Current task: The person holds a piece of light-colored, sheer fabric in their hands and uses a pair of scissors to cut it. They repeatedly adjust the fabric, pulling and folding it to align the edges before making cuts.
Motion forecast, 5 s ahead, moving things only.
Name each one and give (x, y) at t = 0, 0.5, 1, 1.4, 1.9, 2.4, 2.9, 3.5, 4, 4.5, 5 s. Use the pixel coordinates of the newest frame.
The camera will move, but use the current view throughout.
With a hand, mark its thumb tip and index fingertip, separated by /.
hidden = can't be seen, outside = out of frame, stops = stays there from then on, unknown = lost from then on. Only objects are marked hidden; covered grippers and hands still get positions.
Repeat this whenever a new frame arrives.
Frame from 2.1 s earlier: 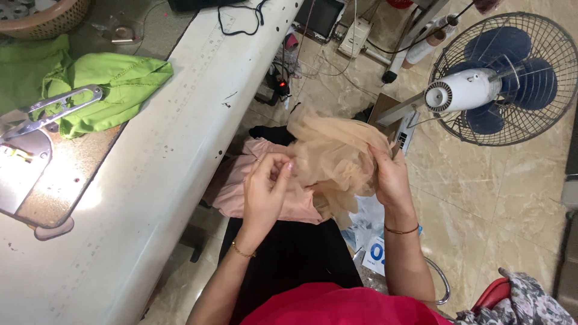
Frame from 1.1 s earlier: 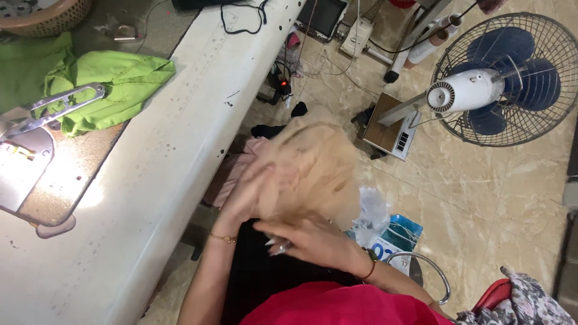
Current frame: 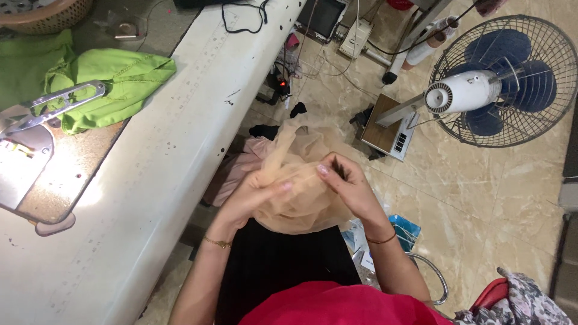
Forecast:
small metal thread snips: (339, 171) (344, 178) (335, 184) (319, 185) stops
left hand: (290, 191)/(298, 175) (298, 185)/(303, 171) (294, 179)/(294, 161) (296, 179)/(297, 164) stops
right hand: (322, 167)/(323, 175) (330, 167)/(329, 174) (328, 186)/(316, 168) (312, 194)/(302, 168) (312, 195)/(302, 167) (312, 195)/(304, 168) (312, 195)/(304, 168) stops

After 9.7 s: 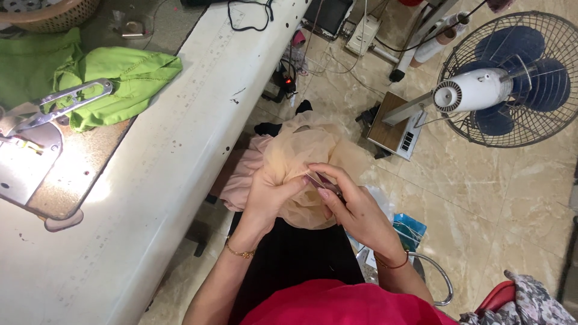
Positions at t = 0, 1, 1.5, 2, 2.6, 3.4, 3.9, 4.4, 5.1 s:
left hand: (304, 179)/(306, 161) (306, 179)/(306, 160) (306, 180)/(309, 162) (301, 177)/(274, 147) (303, 173)/(299, 162) (301, 173)/(296, 168) (302, 174)/(298, 168) stops
right hand: (320, 192)/(313, 166) (322, 192)/(314, 168) (322, 191)/(315, 168) (326, 185)/(317, 167) (320, 181)/(308, 167) (320, 177)/(303, 165) (325, 178)/(309, 166) (335, 175)/(319, 161) (330, 180)/(314, 166)

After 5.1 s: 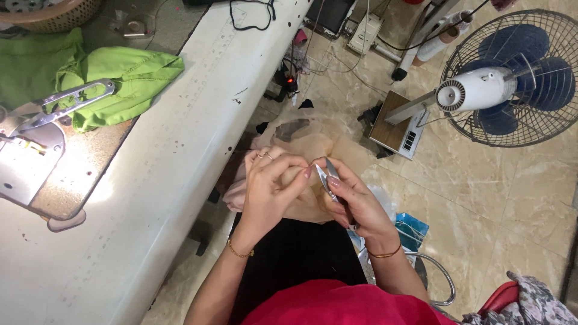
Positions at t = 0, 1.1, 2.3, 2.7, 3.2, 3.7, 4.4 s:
small metal thread snips: (331, 181) (338, 187) (338, 175) (327, 179) (322, 181) (347, 174) (347, 162)
left hand: (307, 173)/(302, 168) (319, 177)/(319, 156) (301, 172)/(301, 170) (301, 170)/(301, 169) (303, 171)/(304, 170) (307, 171)/(306, 172) (298, 183)/(288, 172)
right hand: (331, 179)/(315, 165) (340, 184)/(324, 169) (337, 182)/(327, 166) (322, 184)/(323, 174) (317, 185)/(319, 178) (326, 179)/(323, 160) (334, 151)/(333, 153)

